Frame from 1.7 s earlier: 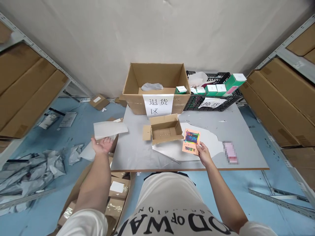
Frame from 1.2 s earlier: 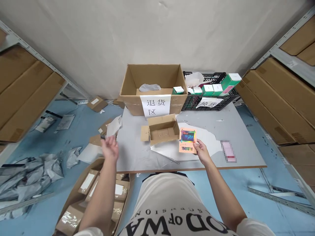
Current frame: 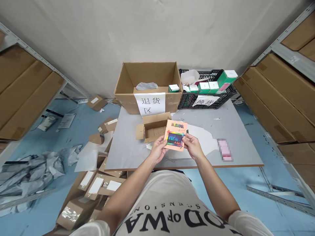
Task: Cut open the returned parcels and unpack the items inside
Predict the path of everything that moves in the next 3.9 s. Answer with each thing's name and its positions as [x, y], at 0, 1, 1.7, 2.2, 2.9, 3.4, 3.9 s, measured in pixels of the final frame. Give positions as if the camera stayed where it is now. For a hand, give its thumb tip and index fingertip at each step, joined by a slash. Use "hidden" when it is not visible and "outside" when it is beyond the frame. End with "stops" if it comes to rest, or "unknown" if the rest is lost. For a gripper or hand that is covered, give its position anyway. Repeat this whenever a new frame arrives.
flat orange product packet: [175, 135] [178, 134] [173, 131] [174, 129] [202, 82] [206, 72] hidden
left hand: [168, 140]/[167, 136] [174, 138]/[171, 131] [166, 132]/[169, 130] [168, 131]/[171, 129] [167, 131]/[167, 127] [160, 132]/[159, 130] [160, 130]/[159, 129]
right hand: [182, 138]/[180, 134] [186, 138]/[184, 131] [185, 140]/[184, 132] [182, 138]/[181, 134] [206, 91]/[206, 89] [207, 80]/[209, 76] unknown

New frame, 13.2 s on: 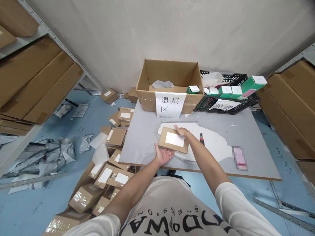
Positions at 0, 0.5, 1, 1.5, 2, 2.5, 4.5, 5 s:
left hand: [154, 145]/[170, 146] [145, 145]/[158, 146] [155, 140]/[160, 138] [161, 137]/[165, 136] [160, 135]/[164, 137] [158, 131]/[160, 131] [163, 149]/[162, 142] [163, 141]/[163, 135]
right hand: [175, 125]/[177, 130] [188, 128]/[187, 128] unknown

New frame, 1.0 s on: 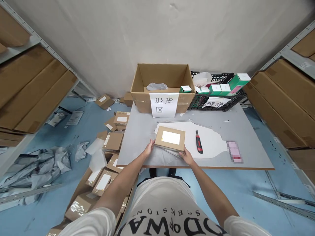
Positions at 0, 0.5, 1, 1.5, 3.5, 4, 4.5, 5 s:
left hand: [152, 139]/[156, 138] [157, 135]/[161, 135] [156, 134]/[160, 136] [153, 130]/[156, 131] [159, 148]/[159, 141] [159, 139]/[159, 134] [160, 137]/[159, 135] [159, 136]/[158, 134]

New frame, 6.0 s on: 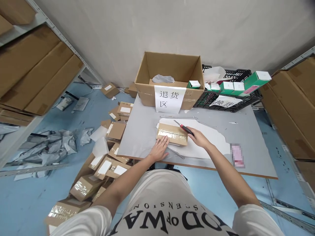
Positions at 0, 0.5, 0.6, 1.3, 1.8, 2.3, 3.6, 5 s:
red and black utility knife: [186, 129] [168, 132] [168, 131] [168, 132] [170, 132] [196, 138] [197, 148] [198, 148]
right hand: [189, 135]/[186, 127] [174, 135]/[169, 129] [173, 135]/[169, 130] [175, 133]/[168, 130] [177, 134]/[173, 132] [205, 141]/[197, 138] [198, 149]/[197, 143] [198, 148]/[195, 143]

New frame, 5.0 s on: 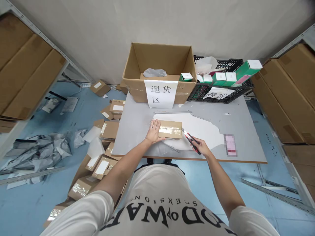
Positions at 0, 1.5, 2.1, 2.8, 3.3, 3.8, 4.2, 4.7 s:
taped cardboard parcel with white label: hidden [169, 131] [167, 130] [164, 128] [164, 127] [164, 127] [165, 125] [164, 127]
red and black utility knife: [192, 142] [201, 150] [186, 135] [180, 116] [184, 128] [175, 131] [177, 123] [179, 125]
right hand: [192, 141]/[189, 136] [201, 152]/[199, 147] [187, 136]/[186, 135] [180, 116]/[180, 117] [184, 129]/[184, 128] [175, 131]/[175, 131] [177, 123]/[177, 122] [179, 126]/[179, 126]

